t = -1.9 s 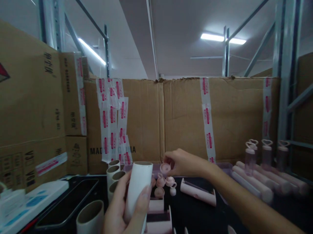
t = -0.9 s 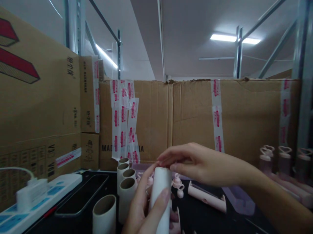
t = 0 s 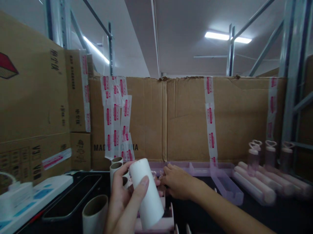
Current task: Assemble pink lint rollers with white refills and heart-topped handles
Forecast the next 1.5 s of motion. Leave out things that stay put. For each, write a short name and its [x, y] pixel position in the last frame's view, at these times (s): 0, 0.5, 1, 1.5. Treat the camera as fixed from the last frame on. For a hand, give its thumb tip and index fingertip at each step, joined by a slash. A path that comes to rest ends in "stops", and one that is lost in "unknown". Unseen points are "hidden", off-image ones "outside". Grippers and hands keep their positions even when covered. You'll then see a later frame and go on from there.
white refill roll: [146, 193] [144, 189] [145, 187] [137, 185]
pink round end cap: hidden [173, 180] [166, 207] [156, 200]
left hand: [152, 174]/[135, 162] [151, 173]/[129, 164] [153, 172]/[128, 167] [140, 172]/[121, 169]
right hand: [167, 189]/[162, 187] [177, 189]/[177, 181] [167, 225]/[163, 211] [149, 208]/[160, 196]

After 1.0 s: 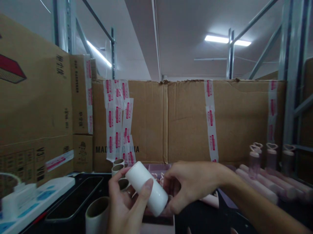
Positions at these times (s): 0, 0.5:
white refill roll: [147, 189] [139, 186]
pink round end cap: [167, 209] [157, 202]
left hand: [154, 174]/[130, 169] [142, 174]/[123, 171]
right hand: [168, 226]/[165, 213] [151, 209]/[161, 197]

